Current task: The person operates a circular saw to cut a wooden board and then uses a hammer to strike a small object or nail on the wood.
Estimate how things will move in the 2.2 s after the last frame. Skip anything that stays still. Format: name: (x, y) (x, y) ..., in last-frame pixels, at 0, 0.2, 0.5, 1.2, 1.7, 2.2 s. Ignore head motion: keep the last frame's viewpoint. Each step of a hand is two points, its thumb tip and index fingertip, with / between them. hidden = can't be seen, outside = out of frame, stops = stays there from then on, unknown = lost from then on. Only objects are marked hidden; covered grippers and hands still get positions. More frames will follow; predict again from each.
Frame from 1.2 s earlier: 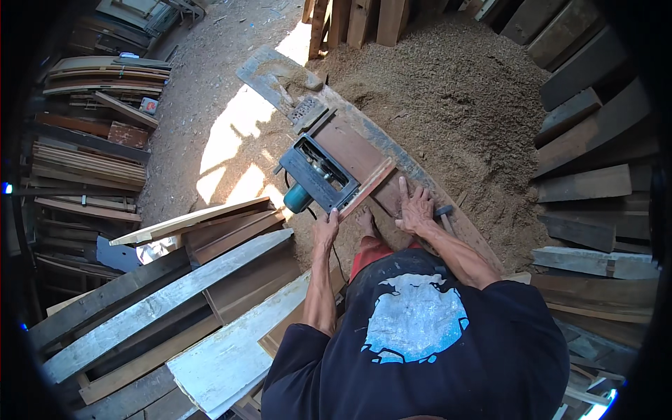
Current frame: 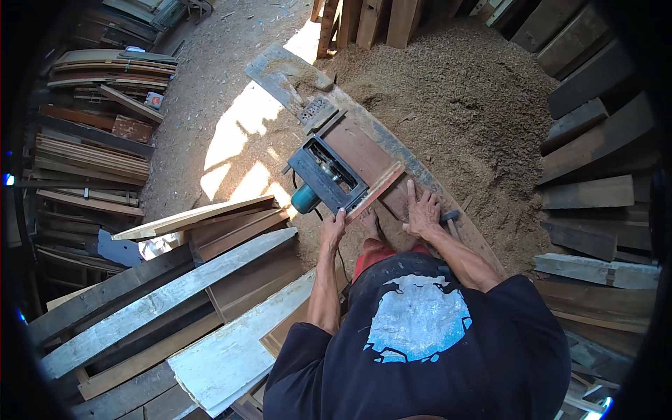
black power cord: (342, 262) (342, 262) (342, 262) (342, 262) (342, 262) (318, 227)
left hand: (342, 209)/(347, 222) (337, 204)/(342, 214) (333, 199)/(336, 202) (330, 195)/(334, 197) (318, 242)/(315, 244) (348, 228)/(347, 232)
right hand: (407, 227)/(414, 180) (408, 225)/(415, 181) (451, 216)/(462, 201) (450, 258)/(460, 247) (423, 266)/(432, 253) (399, 285)/(401, 276)

